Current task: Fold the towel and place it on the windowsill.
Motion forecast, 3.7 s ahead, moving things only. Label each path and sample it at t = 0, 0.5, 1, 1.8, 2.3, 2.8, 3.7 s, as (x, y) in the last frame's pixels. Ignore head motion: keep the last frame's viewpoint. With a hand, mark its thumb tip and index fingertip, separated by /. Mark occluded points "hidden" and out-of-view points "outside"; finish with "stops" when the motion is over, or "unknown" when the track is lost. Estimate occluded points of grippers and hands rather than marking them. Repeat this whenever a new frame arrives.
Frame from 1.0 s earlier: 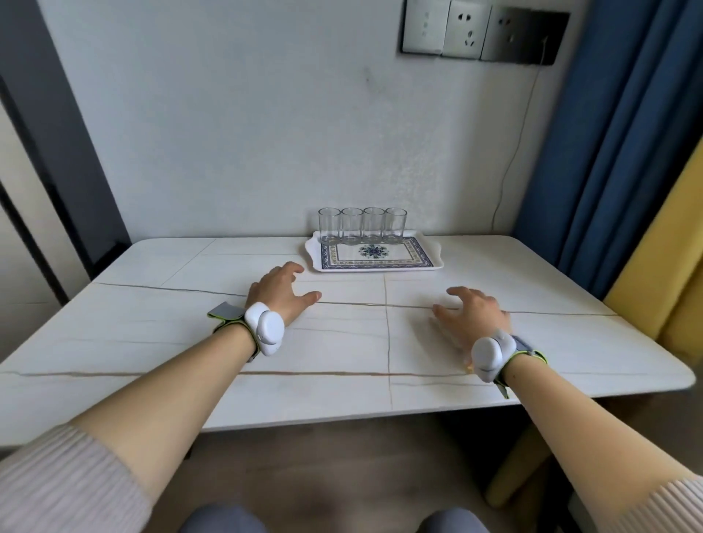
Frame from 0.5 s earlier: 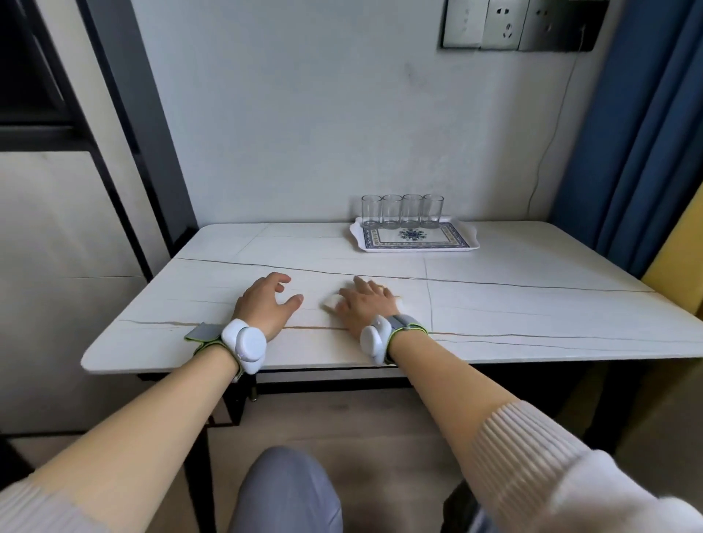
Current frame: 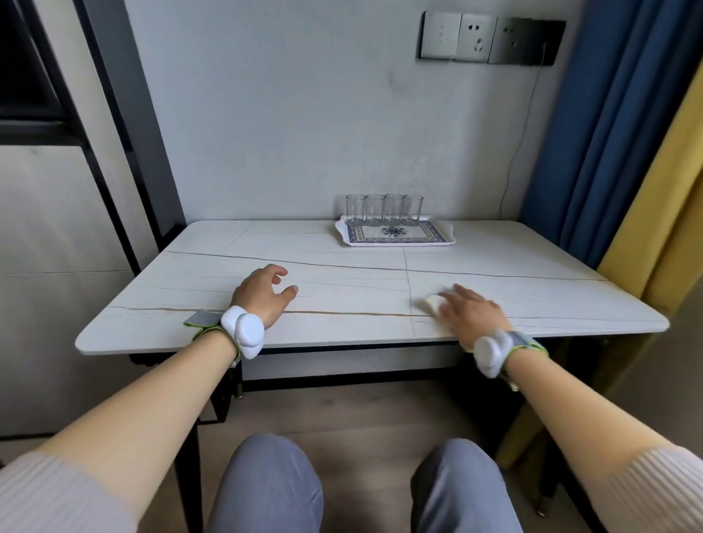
white towel with orange trim: (443, 308) (396, 315) (358, 299) (375, 205) (431, 127) (537, 122) outside
left hand: (294, 286)/(285, 273) (363, 301)/(348, 318) (355, 266)/(354, 270) (362, 190)/(365, 189) (427, 101)/(426, 109) (538, 74)/(530, 106) outside
right hand: (446, 309)/(431, 293) (398, 304)/(401, 312) (360, 275)/(369, 248) (381, 198)/(394, 198) (449, 117)/(446, 130) (555, 117)/(553, 138) outside

